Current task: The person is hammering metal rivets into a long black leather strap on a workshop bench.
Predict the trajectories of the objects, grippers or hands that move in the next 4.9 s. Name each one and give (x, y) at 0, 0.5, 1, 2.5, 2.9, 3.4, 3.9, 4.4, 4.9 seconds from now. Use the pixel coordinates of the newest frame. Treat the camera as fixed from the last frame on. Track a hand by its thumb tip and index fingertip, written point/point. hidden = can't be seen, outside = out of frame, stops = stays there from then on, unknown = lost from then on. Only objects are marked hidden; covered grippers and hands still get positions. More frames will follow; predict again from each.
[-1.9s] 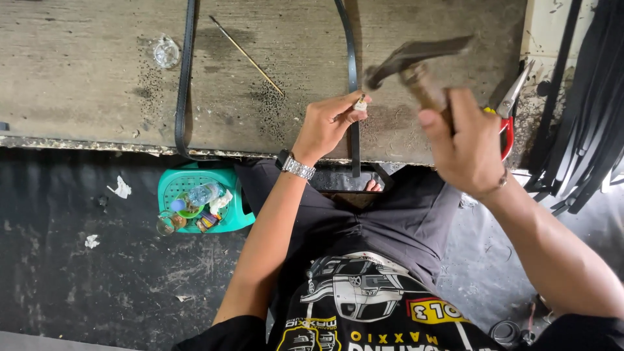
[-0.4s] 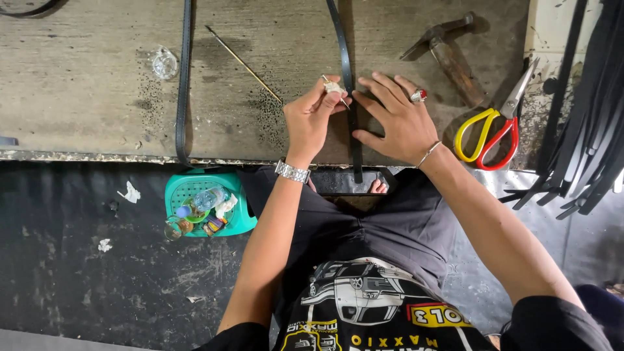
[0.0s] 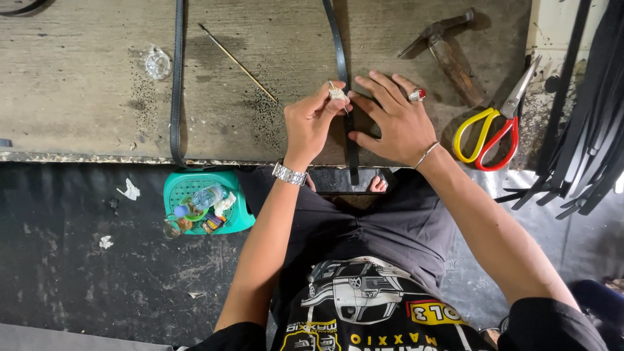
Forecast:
wooden-handled hammer: (449, 59) (449, 59) (449, 59) (449, 59) (449, 59) (449, 59) (449, 59) (466, 53) (391, 114)
thin metal punch with white wrapped grip: (337, 96) (344, 104) (351, 112) (351, 114) (332, 101) (334, 96) (338, 99) (348, 107) (348, 110)
left hand: (341, 98)/(340, 83) (350, 110)/(348, 93) (357, 119)/(359, 103) (356, 122)/(358, 106) (338, 103)/(337, 89) (336, 99)/(336, 84) (343, 103)/(342, 87) (355, 113)/(355, 98) (355, 117)/(351, 103)
right hand: (348, 132)/(351, 95) (349, 133)/(352, 96) (433, 69)/(466, 46) (399, 93)/(397, 63) (343, 137)/(341, 92) (343, 143)/(344, 97) (342, 141)/(345, 98) (460, 66)/(487, 63) (391, 135)/(413, 118)

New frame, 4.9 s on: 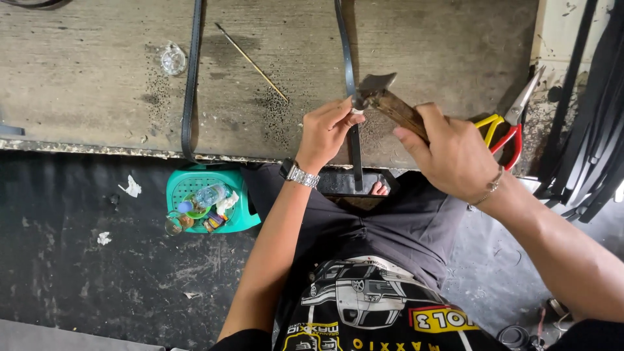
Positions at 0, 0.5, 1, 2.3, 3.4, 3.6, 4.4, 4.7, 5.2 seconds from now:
wooden-handled hammer: (402, 112) (430, 83) (460, 52) (460, 52) (412, 92) (461, 59) (459, 70) stops
thin metal punch with white wrapped grip: (357, 110) (359, 108) (357, 109) (350, 100) (352, 103) (352, 104) (331, 91) (336, 93) (343, 98)
left hand: (363, 117)/(360, 104) (362, 116)/(362, 100) (361, 116)/(363, 100) (356, 105)/(358, 93) (359, 111)/(358, 95) (359, 111)/(358, 95) (333, 94)/(334, 81) (338, 96)/(338, 82) (351, 105)/(348, 88)
right hand: (399, 135)/(420, 119) (427, 105)/(450, 113) (366, 126)/(361, 85) (415, 77)/(433, 53) (410, 110)/(427, 115) (449, 77)/(474, 62) (346, 139)/(350, 103) (346, 140)/(350, 104) (353, 131)/(358, 106)

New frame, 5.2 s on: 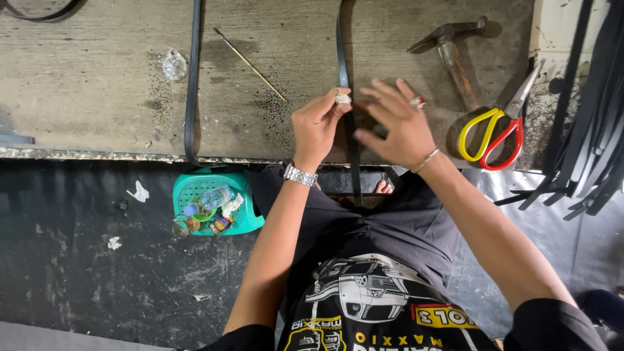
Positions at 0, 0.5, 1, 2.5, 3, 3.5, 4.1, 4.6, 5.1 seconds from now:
wooden-handled hammer: (456, 65) (452, 56) (413, 92) (470, 64) (470, 64) (465, 58) (387, 112) (456, 60) (467, 67)
thin metal punch with white wrapped grip: (342, 98) (348, 102) (349, 104) (335, 95) (343, 98) (349, 110) (350, 110) (349, 107) (319, 82)
left hand: (351, 105)/(347, 88) (355, 109)/(354, 95) (357, 109)/(356, 95) (338, 96)/(338, 83) (346, 101)/(343, 84) (350, 114)/(347, 95) (355, 115)/(355, 103) (355, 112)/(356, 96) (317, 83)/(322, 71)
right hand: (353, 131)/(358, 106) (443, 68)/(462, 79) (404, 117)/(423, 108) (348, 143)/(351, 107) (349, 141)/(354, 105) (454, 62)/(470, 77) (387, 130)/(412, 124) (456, 80)/(473, 58) (346, 132)/(349, 98)

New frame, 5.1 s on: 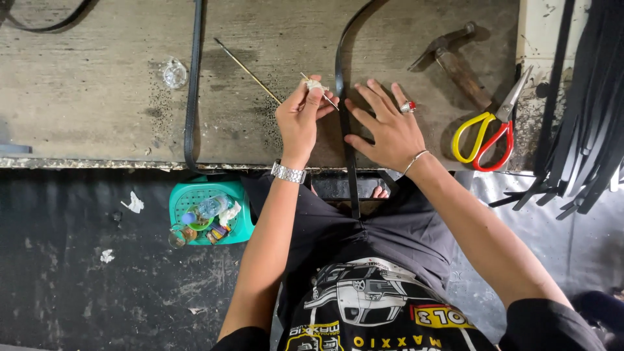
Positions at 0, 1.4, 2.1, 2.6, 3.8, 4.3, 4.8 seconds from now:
wooden-handled hammer: (458, 72) (454, 60) (382, 102) (436, 75) (436, 75) (436, 75) (451, 71)
thin metal punch with white wrapped grip: (317, 88) (345, 102) (346, 106) (343, 103) (333, 102) (337, 104) (344, 108)
left hand: (315, 89)/(320, 78) (348, 109)/(348, 92) (351, 111)/(349, 93) (350, 108)/(348, 91) (335, 104)/(336, 89) (343, 108)/(341, 93) (350, 116)/(349, 100)
right hand: (343, 136)/(346, 104) (455, 65)/(469, 74) (381, 116)/(403, 116) (411, 99)/(421, 75) (341, 148)/(346, 116) (343, 146)/(348, 118) (452, 86)/(469, 82)

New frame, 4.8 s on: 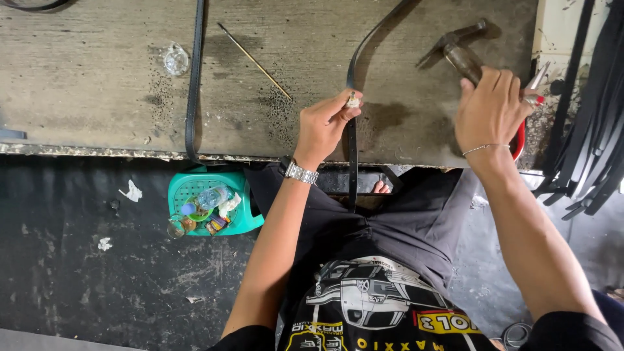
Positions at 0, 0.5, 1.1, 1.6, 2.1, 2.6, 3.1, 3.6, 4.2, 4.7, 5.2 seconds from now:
wooden-handled hammer: (468, 65) (399, 104) (451, 68) (468, 65) (468, 65) (468, 65) (470, 62) (383, 103) (458, 69) (465, 70) (465, 70)
thin metal punch with white wrapped grip: (353, 101) (356, 104) (355, 102) (352, 101) (334, 90) (338, 92) (347, 98) (348, 104) (348, 102) (346, 98) (330, 91)
left hand: (359, 109)/(359, 93) (361, 109)/(358, 94) (363, 109)/(360, 93) (358, 107)/(357, 93) (337, 92)/(338, 78) (342, 95)/(340, 80) (346, 106)/(346, 84) (352, 110)/(354, 96) (353, 108)/(355, 91) (351, 103)/(349, 87) (333, 94)/(331, 79)
right hand: (465, 81)/(484, 77) (408, 128)/(418, 116) (447, 91)/(467, 78) (346, 128)/(358, 98) (342, 139)/(349, 103) (343, 138)/(350, 105) (468, 81)/(489, 74) (384, 126)/(405, 110) (445, 88)/(471, 77) (338, 132)/(351, 92) (339, 142)/(346, 104)

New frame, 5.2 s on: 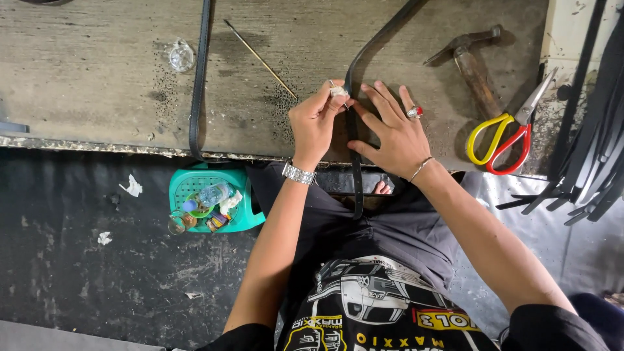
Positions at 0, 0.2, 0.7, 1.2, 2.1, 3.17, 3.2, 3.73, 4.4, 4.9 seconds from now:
wooden-handled hammer: (474, 74) (474, 74) (474, 74) (471, 69) (395, 104) (461, 71) (461, 71) (461, 71) (461, 71) (434, 72)
thin metal punch with white wrapped grip: (337, 92) (338, 91) (339, 91) (350, 96) (354, 100) (322, 87) (323, 88) (338, 92) (348, 97) (351, 99)
left hand: (340, 95)/(339, 79) (339, 94)/(340, 79) (342, 95)/(341, 78) (353, 103)/(350, 83) (359, 108)/(354, 88) (322, 90)/(322, 75) (325, 91)/(324, 75) (341, 95)/(340, 78) (357, 100)/(353, 84) (357, 105)/(354, 88)
right hand: (345, 142)/(353, 105) (345, 143)/(353, 106) (345, 142)/(353, 106) (458, 82)/(489, 75) (393, 124)/(417, 116) (349, 140)/(353, 101) (349, 141)/(353, 102) (350, 145)/(353, 107) (406, 101)/(422, 78) (428, 96)/(448, 86)

